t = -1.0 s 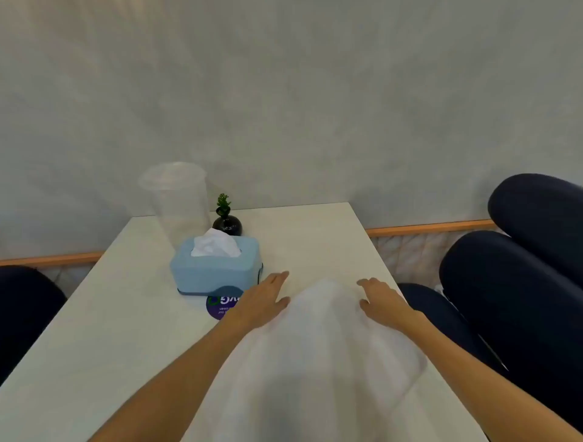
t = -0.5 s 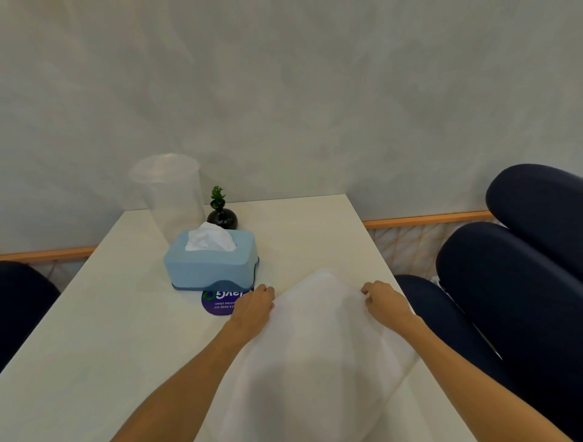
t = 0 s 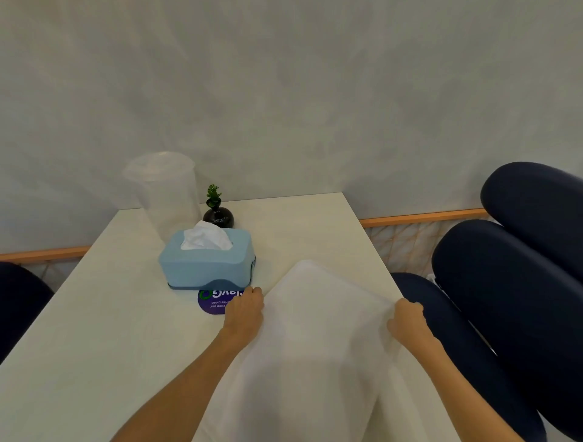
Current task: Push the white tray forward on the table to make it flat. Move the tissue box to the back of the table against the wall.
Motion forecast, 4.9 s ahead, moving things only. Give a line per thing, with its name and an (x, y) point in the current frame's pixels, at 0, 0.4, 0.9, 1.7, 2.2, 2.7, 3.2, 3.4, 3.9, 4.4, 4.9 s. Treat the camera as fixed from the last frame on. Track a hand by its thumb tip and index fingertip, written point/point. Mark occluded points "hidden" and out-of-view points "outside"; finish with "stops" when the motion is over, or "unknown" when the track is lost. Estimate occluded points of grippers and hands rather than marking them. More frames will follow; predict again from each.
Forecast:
white plastic tray: (302, 351) (311, 343) (335, 311) (333, 307) (341, 302) stops
light blue tissue box: (208, 258) (208, 258) (208, 258) (208, 258) (208, 258) (208, 258) (211, 240) (231, 216) (293, 189) (301, 199) (307, 191)
left hand: (260, 301)/(256, 292) (258, 303)/(253, 299) (272, 293)/(269, 295) (277, 282)/(269, 280) (213, 214)/(212, 208) (171, 241)/(165, 256) (170, 228)/(172, 234) (190, 212)/(190, 213) (268, 187)/(267, 191) (282, 193)/(278, 204) (289, 183)/(286, 199)
right hand: (396, 319)/(397, 325) (385, 321)/(387, 314) (389, 266)/(381, 268) (370, 253)/(368, 248) (280, 237)/(276, 231) (240, 245)/(247, 258) (244, 241)/(245, 242) (267, 214)/(267, 213) (320, 181)/(320, 186) (324, 189)/(326, 197) (328, 183)/(331, 192)

